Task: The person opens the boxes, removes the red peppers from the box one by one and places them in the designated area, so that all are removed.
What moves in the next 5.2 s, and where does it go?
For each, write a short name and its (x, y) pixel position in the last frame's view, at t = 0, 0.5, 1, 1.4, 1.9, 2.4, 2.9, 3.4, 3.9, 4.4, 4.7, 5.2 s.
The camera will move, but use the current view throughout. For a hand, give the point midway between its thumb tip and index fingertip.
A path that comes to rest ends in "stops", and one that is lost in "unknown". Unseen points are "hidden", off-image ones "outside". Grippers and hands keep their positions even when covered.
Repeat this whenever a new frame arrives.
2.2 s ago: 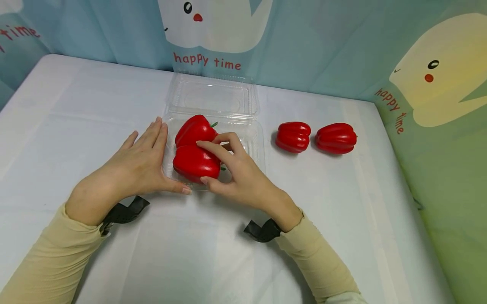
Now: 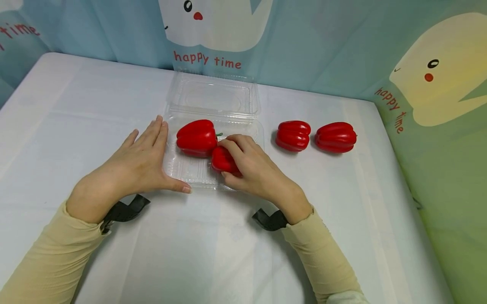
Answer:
red bell pepper: (231, 159) (229, 158) (244, 151) (261, 148) (285, 145) (293, 150) (293, 161) (290, 167) (288, 168) (290, 167) (292, 168) (294, 168)
right hand: (231, 159) (229, 152) (246, 147) (262, 143) (286, 141) (292, 150) (292, 160) (288, 166) (287, 169) (293, 169) stops

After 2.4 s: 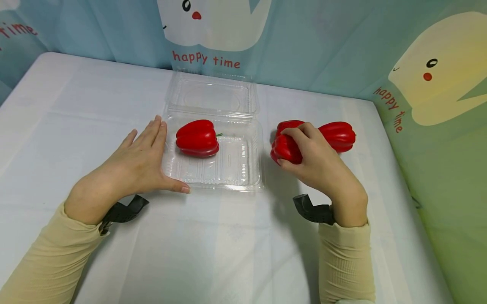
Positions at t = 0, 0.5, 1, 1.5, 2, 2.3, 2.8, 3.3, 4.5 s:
red bell pepper: (292, 150) (292, 161) (290, 167) (287, 168) (289, 167) (291, 168) (293, 167) stops
right hand: (291, 149) (291, 160) (287, 166) (286, 169) (292, 169) (292, 169) (294, 166) (290, 161) (227, 146)

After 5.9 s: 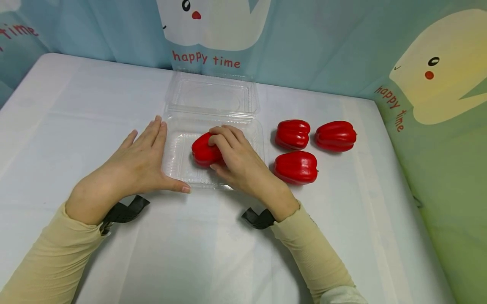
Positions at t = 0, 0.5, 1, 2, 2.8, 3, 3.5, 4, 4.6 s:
red bell pepper: (212, 149) (220, 153) (222, 155) (234, 152) (262, 141) (269, 139) (289, 136) (306, 138) (330, 140)
right hand: (221, 155) (223, 153) (225, 153) (237, 151) (264, 139) (271, 136) (289, 137) (308, 138) (330, 139)

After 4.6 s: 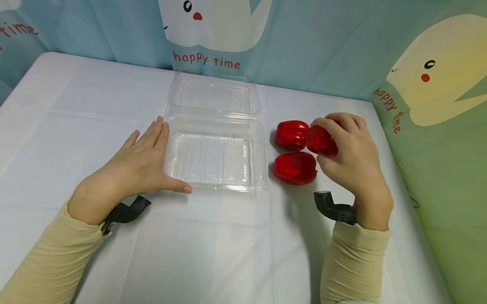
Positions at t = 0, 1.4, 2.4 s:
red bell pepper: (329, 140) (339, 163) hidden
right hand: (329, 139) (337, 164) unknown

